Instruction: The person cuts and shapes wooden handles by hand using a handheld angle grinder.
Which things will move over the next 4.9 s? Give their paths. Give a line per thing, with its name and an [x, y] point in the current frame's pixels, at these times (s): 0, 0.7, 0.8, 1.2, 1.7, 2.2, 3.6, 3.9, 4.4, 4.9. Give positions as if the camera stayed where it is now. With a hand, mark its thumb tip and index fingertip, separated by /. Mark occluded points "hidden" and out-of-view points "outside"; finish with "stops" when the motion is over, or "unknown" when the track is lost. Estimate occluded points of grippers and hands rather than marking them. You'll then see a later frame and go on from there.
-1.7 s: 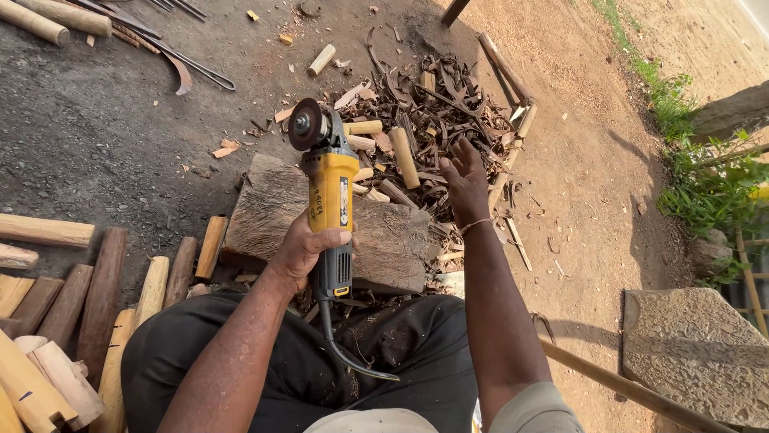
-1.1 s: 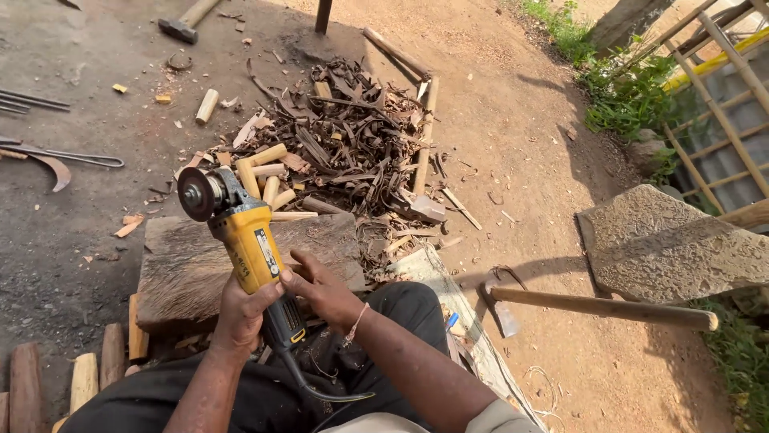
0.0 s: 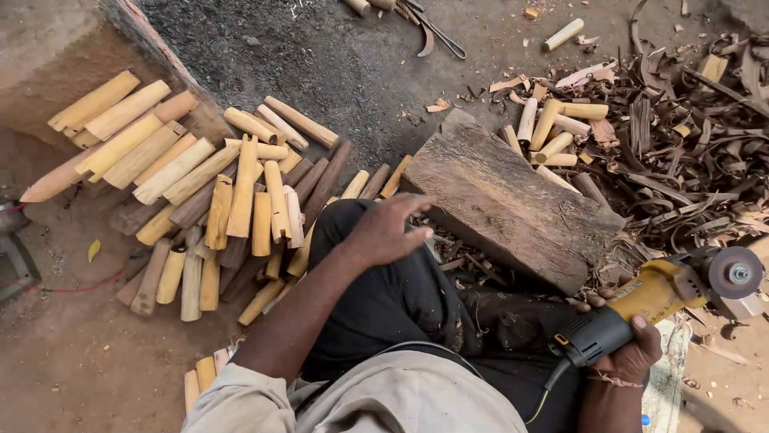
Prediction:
yellow angle grinder: [645, 301] [637, 316] [634, 311] [625, 306] [646, 301] [588, 243] [559, 242] stops
tan wooden handle: [300, 121] [348, 62] [375, 59] [483, 157] [496, 198] [504, 199] [488, 208] [495, 212] [493, 203] [495, 202]
left hand: [425, 231]/[429, 197] [347, 83]/[346, 60] [367, 61]/[370, 43] [475, 164]/[485, 136] [470, 220]/[472, 194] [491, 221]/[475, 205] [480, 220]/[474, 211] [483, 223]/[480, 215] [488, 224]/[479, 208] [483, 221]/[479, 209]
right hand: [639, 320]/[624, 289] [636, 332]/[615, 302] [632, 330]/[612, 299] [630, 324]/[603, 290] [650, 306]/[630, 281] [567, 271]/[596, 247] [545, 273]/[582, 245] [549, 275]/[591, 245] [549, 269]/[591, 236] [546, 271]/[584, 245]

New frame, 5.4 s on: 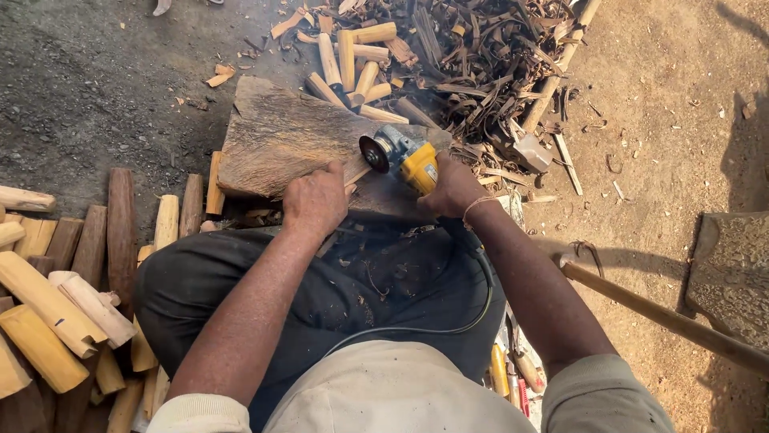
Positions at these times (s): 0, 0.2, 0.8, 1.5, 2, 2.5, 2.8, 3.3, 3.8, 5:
tan wooden handle: [347, 177] [347, 175] [349, 164] [348, 170] [343, 169] [348, 169] [341, 167] [343, 168] [341, 160] [335, 160]
left hand: [352, 189]/[328, 175] [351, 189]/[329, 174] [348, 178]/[328, 151] [349, 184]/[332, 157] [344, 182]/[326, 164] [349, 184]/[334, 167] [345, 181]/[330, 160] [346, 181]/[330, 159] [346, 175]/[327, 152] [335, 167]/[318, 164]
right hand: [422, 203]/[439, 166] [421, 203]/[438, 168] [423, 204]/[437, 166] [418, 205]/[435, 170] [410, 204]/[431, 163] [420, 203]/[439, 167] [414, 204]/[434, 160] [414, 204]/[432, 164] [413, 198]/[432, 159] [410, 204]/[424, 170]

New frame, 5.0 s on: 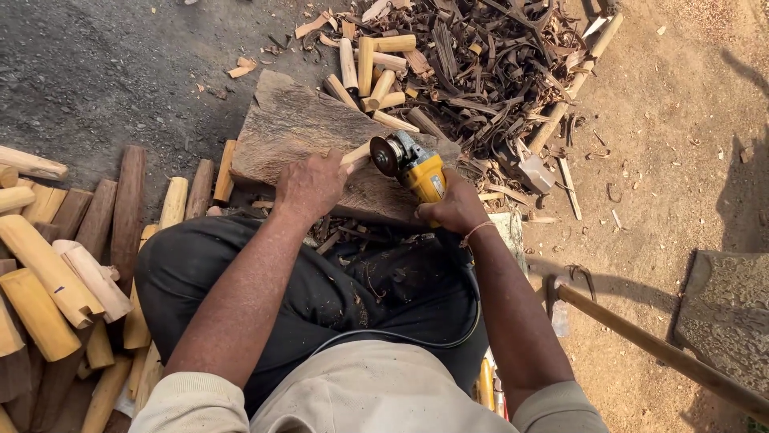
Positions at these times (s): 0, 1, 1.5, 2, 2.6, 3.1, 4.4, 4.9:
left hand: [349, 168]/[332, 163] [353, 170]/[333, 168] [354, 170]/[335, 166] [351, 172]/[337, 163] [354, 175]/[340, 167] stops
right hand: [420, 212]/[436, 180] [414, 207]/[436, 168] [414, 207]/[437, 170] [408, 207]/[436, 169] [413, 206]/[438, 164] [427, 210]/[445, 179] [418, 207]/[442, 167] [418, 206]/[441, 171]

